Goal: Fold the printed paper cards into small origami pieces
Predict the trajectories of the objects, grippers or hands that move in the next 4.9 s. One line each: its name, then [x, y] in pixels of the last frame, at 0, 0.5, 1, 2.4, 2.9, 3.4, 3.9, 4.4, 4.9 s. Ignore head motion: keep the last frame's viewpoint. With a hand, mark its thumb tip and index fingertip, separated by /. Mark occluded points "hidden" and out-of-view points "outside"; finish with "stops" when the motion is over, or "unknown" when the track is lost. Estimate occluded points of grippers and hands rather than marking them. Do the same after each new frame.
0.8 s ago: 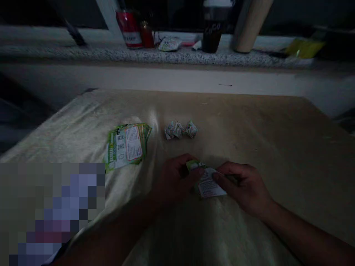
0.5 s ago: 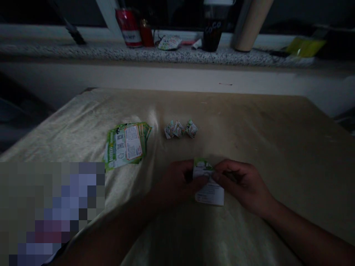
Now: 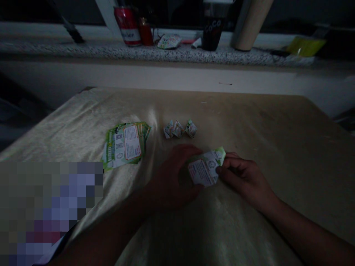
green and white printed paper card: [206, 168] [202, 181] [201, 179] [201, 183] [207, 181] [204, 183] [206, 173] stops
left hand: [200, 186]/[202, 155] [194, 189]/[200, 190] [190, 189]/[193, 192] [202, 207]/[200, 192] [198, 202]/[205, 188] [195, 188]/[198, 187] [196, 179]/[192, 181] [195, 179]/[190, 185] [197, 180]/[192, 181]
right hand: [217, 168]/[220, 180] [213, 176]/[219, 182] [209, 184]/[203, 179] [209, 196]/[206, 201] [217, 191]/[219, 199] [216, 189]/[213, 188] [215, 177]/[214, 181] [214, 175]/[217, 180] [205, 179]/[214, 178]

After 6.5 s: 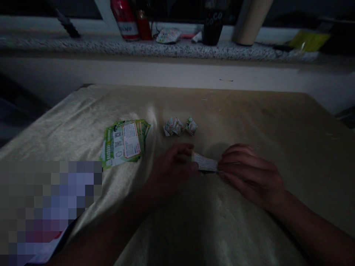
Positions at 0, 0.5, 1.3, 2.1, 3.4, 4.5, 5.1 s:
green and white printed paper card: [205, 163] [202, 182] [210, 170] [210, 174] [211, 162] [206, 167] [206, 173]
left hand: [195, 165]/[193, 151] [209, 184]/[209, 184] [189, 166]/[189, 171] [213, 185]/[211, 182] [182, 154]/[180, 158] [200, 173]/[199, 174] [206, 179]/[206, 185]
right hand: [222, 173]/[218, 172] [220, 184]/[214, 186] [230, 173]/[228, 174] [222, 171]/[224, 177] [223, 170]/[228, 184] [222, 173]/[221, 173] [216, 175]/[221, 178]

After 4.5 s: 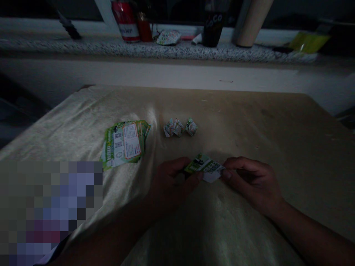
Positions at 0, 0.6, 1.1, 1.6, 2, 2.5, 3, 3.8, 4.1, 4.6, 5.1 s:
green and white printed paper card: [206, 168] [206, 173] [204, 170] [204, 168] [210, 164] [208, 160] [202, 170] [200, 177] [201, 176] [200, 176] [198, 175]
left hand: [200, 173]/[199, 175] [206, 179]/[206, 186] [205, 182]/[206, 176] [209, 180]/[208, 183] [201, 174]/[195, 151] [211, 189]/[217, 191] [205, 199]/[206, 205] [196, 198]/[196, 199] [195, 194]/[198, 197] [197, 183]/[196, 185] [193, 178]/[191, 181]
right hand: [222, 173]/[221, 174] [216, 176]/[221, 179] [221, 170]/[218, 177] [215, 177]/[211, 164] [222, 165]/[221, 173] [215, 166]/[216, 172] [210, 175]/[205, 166] [209, 181]/[203, 173] [210, 180]/[206, 180] [209, 189]/[203, 183] [206, 187]/[203, 182]

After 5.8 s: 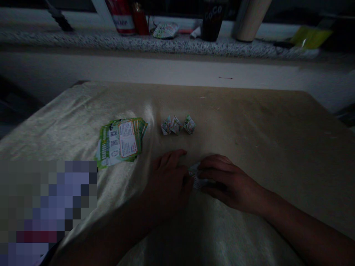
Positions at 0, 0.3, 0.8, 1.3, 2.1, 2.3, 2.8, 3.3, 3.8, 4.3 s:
left hand: [191, 178]/[189, 181] [191, 178]/[189, 180] [191, 178]/[188, 181] [191, 177]/[189, 181] [194, 178]/[189, 172] [194, 178]/[191, 172] [196, 182]/[196, 176] [205, 188]/[196, 177] [202, 187]/[190, 178] [190, 182]/[182, 182]
right hand: [203, 190]/[198, 181] [203, 189]/[197, 179] [204, 188]/[197, 177] [205, 190]/[193, 180] [208, 185]/[191, 179] [207, 184]/[191, 179] [209, 186]/[192, 180] [210, 186]/[193, 180] [207, 185]/[194, 182] [204, 189]/[190, 179]

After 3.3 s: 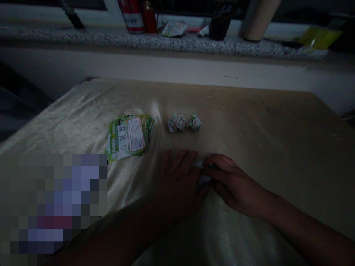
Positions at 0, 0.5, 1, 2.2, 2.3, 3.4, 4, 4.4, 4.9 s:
green and white printed paper card: [202, 174] [200, 173] [197, 173] [204, 171] [204, 171] [210, 172] [208, 173] [207, 173] [200, 175]
left hand: [209, 184]/[200, 174] [206, 183]/[194, 175] [194, 178]/[186, 177] [196, 177]/[195, 165] [196, 179]/[197, 167] [198, 180]/[201, 174] [205, 186]/[201, 177] [206, 185]/[200, 178] [192, 175]/[192, 168]
right hand: [214, 182]/[197, 176] [211, 181]/[198, 178] [208, 185]/[195, 175] [211, 179]/[208, 156] [211, 177]/[209, 155] [213, 181]/[207, 154] [220, 171]/[211, 149] [224, 162]/[219, 150] [208, 189]/[201, 177]

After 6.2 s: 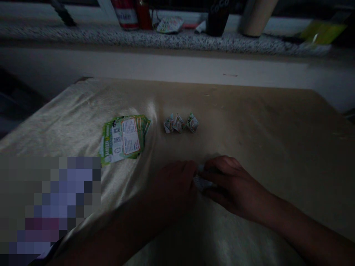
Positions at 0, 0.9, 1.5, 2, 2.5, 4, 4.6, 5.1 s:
green and white printed paper card: [201, 178] [206, 178] [204, 181] [200, 177] [199, 175] [203, 170] [204, 175] [203, 177]
left hand: [190, 182]/[195, 180] [199, 184]/[197, 179] [206, 193]/[202, 180] [195, 187]/[198, 186] [195, 186]/[198, 187] [193, 177]/[195, 181] [195, 184]/[195, 172] [198, 189]/[197, 178]
right hand: [207, 191]/[197, 178] [207, 191]/[199, 174] [216, 188]/[199, 176] [209, 188]/[198, 183] [205, 189]/[201, 190] [213, 177]/[209, 177] [213, 172]/[207, 169] [211, 190]/[206, 179]

